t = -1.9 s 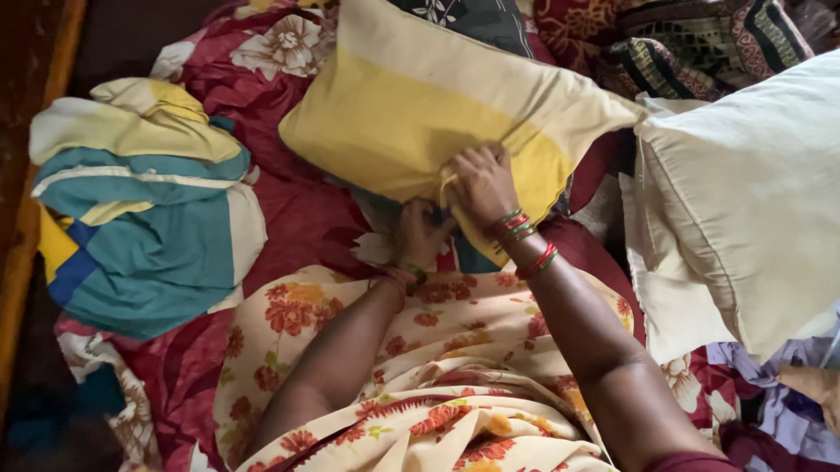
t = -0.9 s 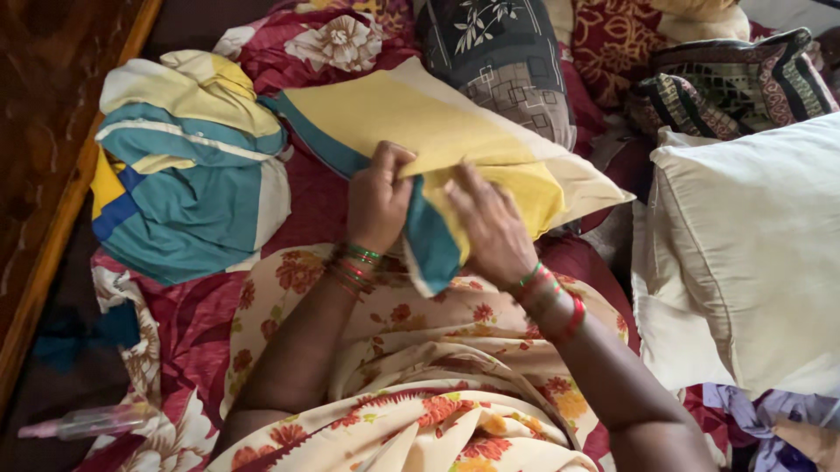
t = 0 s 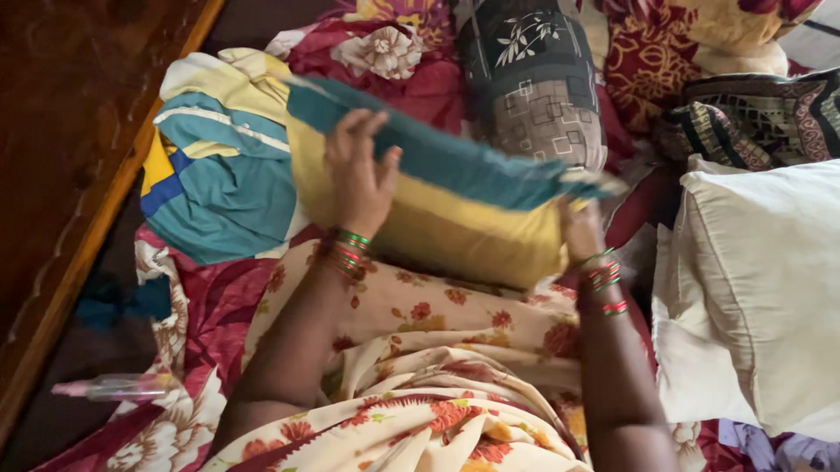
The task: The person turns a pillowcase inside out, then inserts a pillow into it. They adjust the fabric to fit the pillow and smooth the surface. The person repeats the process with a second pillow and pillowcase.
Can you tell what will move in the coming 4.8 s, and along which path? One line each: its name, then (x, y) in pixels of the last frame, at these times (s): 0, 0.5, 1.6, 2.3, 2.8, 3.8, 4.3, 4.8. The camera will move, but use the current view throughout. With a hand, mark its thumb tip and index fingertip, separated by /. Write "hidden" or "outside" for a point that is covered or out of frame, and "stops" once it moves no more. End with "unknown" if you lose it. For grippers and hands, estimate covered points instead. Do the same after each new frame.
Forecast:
pillow in yellow, teal and cream case: (433, 197) (397, 182) (389, 202) (389, 167) (385, 152) (377, 160) (374, 163) (382, 160)
black and grey patterned bolster: (529, 79) (529, 79) (529, 79) (529, 79) (529, 79) (535, 72) (622, 11) (564, 38)
left hand: (401, 149)/(384, 110) (520, 206)/(520, 183) (428, 201)/(421, 150) (404, 126)/(410, 93) (416, 172)/(415, 133) (412, 178)/(412, 141) (411, 174)/(410, 141) (425, 174)/(428, 142)
right hand: (560, 196)/(563, 190) (528, 223)/(540, 206) (542, 199)/(590, 155) (478, 149)/(489, 113) (416, 183)/(427, 136) (555, 200)/(525, 212) (659, 83)/(721, 72) (436, 158)/(454, 129)

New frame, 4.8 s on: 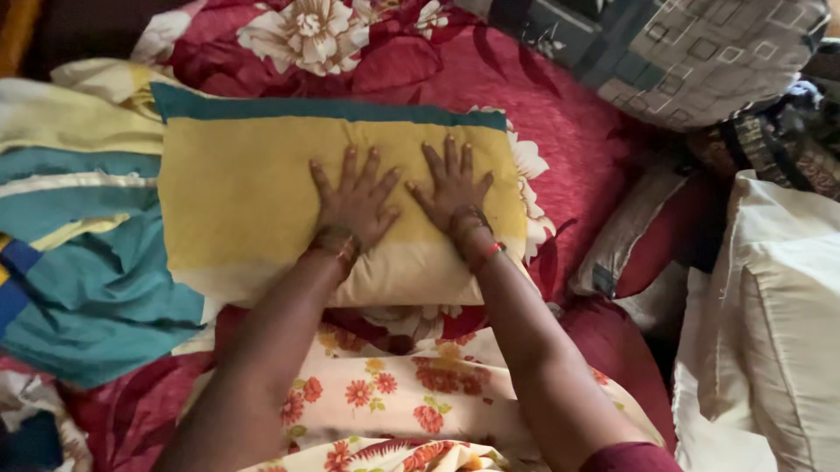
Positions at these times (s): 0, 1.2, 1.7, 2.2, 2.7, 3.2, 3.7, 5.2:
pillow in yellow, teal and cream case: (341, 203) (345, 210) (410, 178) (470, 172) (477, 182) (473, 160) (472, 180) (469, 202)
left hand: (397, 212)/(395, 169) (233, 270)/(218, 242) (294, 204)/(257, 170) (316, 203)/(309, 196) (329, 183)/(327, 177) (318, 179)/(320, 181) (322, 210)/(317, 207) (342, 224)/(326, 187)
right hand: (409, 188)/(425, 145) (350, 316)/(349, 253) (521, 219)/(519, 186) (532, 215)/(553, 174) (337, 231)/(336, 205) (344, 164)/(338, 116) (339, 259)/(339, 230) (374, 210)/(375, 186)

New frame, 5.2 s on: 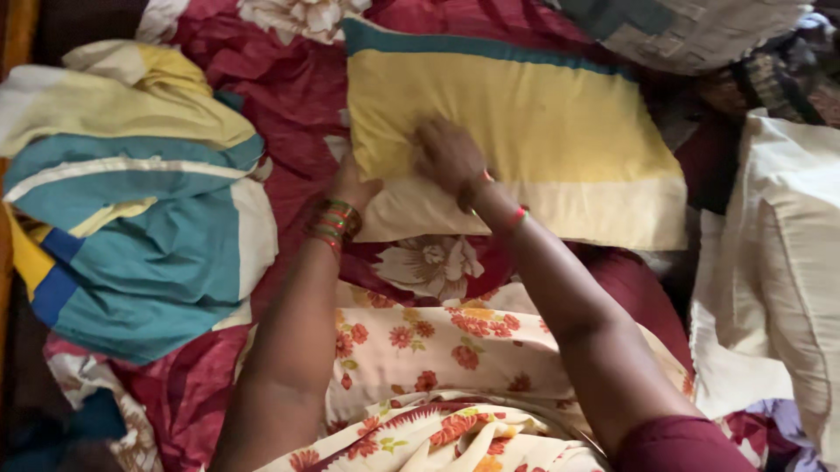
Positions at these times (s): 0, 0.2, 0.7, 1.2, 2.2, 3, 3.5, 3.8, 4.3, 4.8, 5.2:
pillow in yellow, teal and cream case: (505, 142) (500, 140) (501, 153) (474, 118) stops
left hand: (381, 183)/(363, 151) (383, 185)/(359, 150) (373, 229)/(366, 228) (409, 154)/(400, 101) (420, 88)/(412, 54) (421, 118)/(411, 82) (493, 128)/(494, 100) (495, 123)/(492, 100) (506, 166)/(501, 133) (506, 180)/(506, 145) (451, 205)/(454, 173)
right hand: (416, 158)/(415, 135) (447, 206)/(458, 141) (476, 242)/(470, 200) (420, 184)/(426, 130) (418, 103)/(427, 64) (427, 122)/(426, 89) (494, 131)/(497, 89) (492, 129)/(496, 100) (503, 166)/(530, 116) (500, 177)/(527, 128) (501, 186)/(526, 149)

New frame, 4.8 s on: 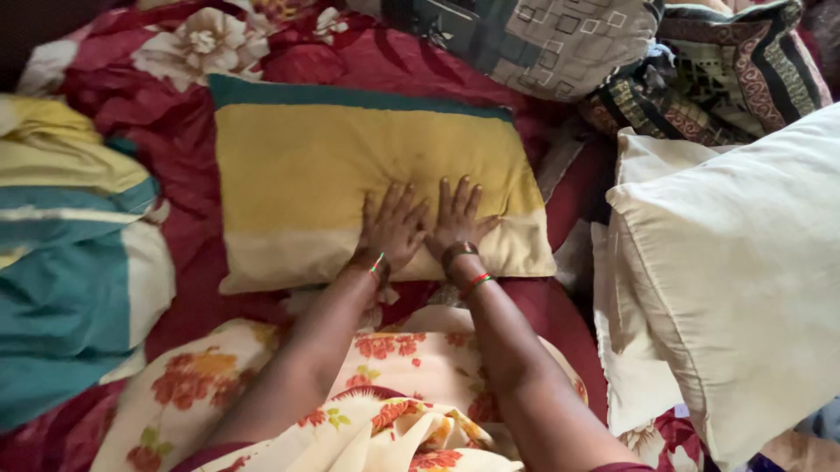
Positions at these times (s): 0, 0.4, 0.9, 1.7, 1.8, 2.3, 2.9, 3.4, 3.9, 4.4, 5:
pillow in yellow, teal and cream case: (378, 186) (378, 186) (372, 187) (373, 174) (374, 172) (379, 173) outside (139, 5) stops
plain cream-white pillow: (738, 269) (738, 269) (738, 269) (738, 269) (738, 269) (738, 269) (738, 269) (738, 269) (738, 269) (824, 269) (654, 205)
left hand: (426, 235)/(424, 199) (376, 260)/(378, 227) (348, 260)/(343, 268) (316, 230)/(320, 217) (313, 227)/(323, 218) (302, 226)/(312, 216) outside/(23, 26) (312, 194)/(324, 197) (493, 210)/(493, 185) (580, 183)/(542, 152) (527, 164)/(517, 150)
right hand: (422, 230)/(445, 182) (425, 238)/(448, 201) (405, 260)/(423, 276) (483, 205)/(452, 194) (465, 195)/(448, 204) (462, 206)/(453, 197) (249, 16)/(266, 9) (321, 249)/(315, 227) (475, 205)/(472, 190) (672, 243)/(640, 217) (488, 192)/(456, 184)

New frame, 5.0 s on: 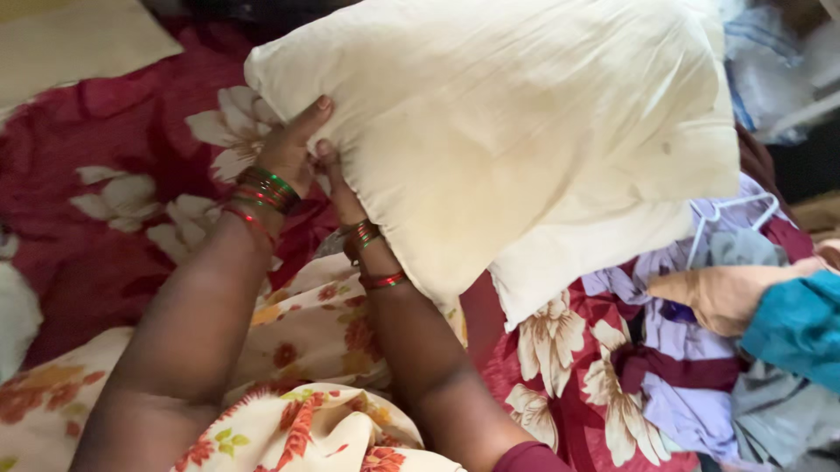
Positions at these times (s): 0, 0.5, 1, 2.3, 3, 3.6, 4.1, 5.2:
plain cream-white pillow: (479, 118) (363, 102) (267, 157) (326, 138) stops
yellow, teal and cream pillowcase: outside outside outside outside outside outside outside (82, 255)
left hand: (323, 102)/(330, 98) (141, 38)/(137, 13) (54, 177)/(60, 155) (17, 266)/outside outside outside outside (103, 241)/(84, 227)
right hand: (329, 147)/(309, 153) (354, 158)/(347, 147) (355, 140)/(355, 128) (257, 235)/(248, 210) (182, 267)/(160, 248) (19, 274)/outside (38, 264)/(10, 253) (212, 234)/(223, 233)

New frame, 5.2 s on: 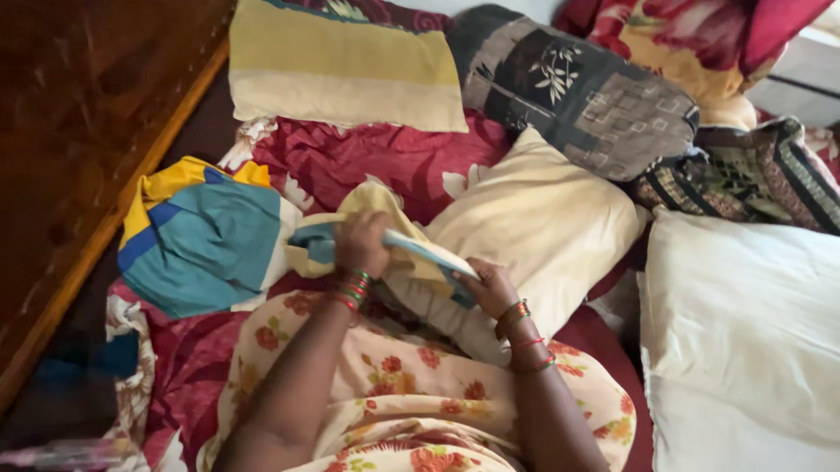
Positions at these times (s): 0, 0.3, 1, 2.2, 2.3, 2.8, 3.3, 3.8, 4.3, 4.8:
yellow, teal and cream pillowcase: (381, 243) (434, 249) (430, 236) (461, 242) (459, 244) (473, 284) (471, 283) (435, 259) (425, 246) (455, 244)
left hand: (390, 237)/(389, 223) (398, 222)/(395, 214) (376, 162)/(415, 169) (482, 286)/(476, 245) (469, 263)/(467, 255) (470, 268)/(463, 232) (430, 253)/(445, 248) (401, 214)/(432, 205) (314, 200)/(354, 185) (448, 264)/(450, 256)
right hand: (456, 273)/(460, 275) (501, 252)/(495, 262) (483, 284)/(482, 251) (543, 256)/(522, 238) (522, 270)/(524, 244) (516, 269)/(497, 266) (524, 258)/(527, 244) (469, 288)/(481, 259) (517, 253)/(510, 256) (529, 250)/(516, 239)

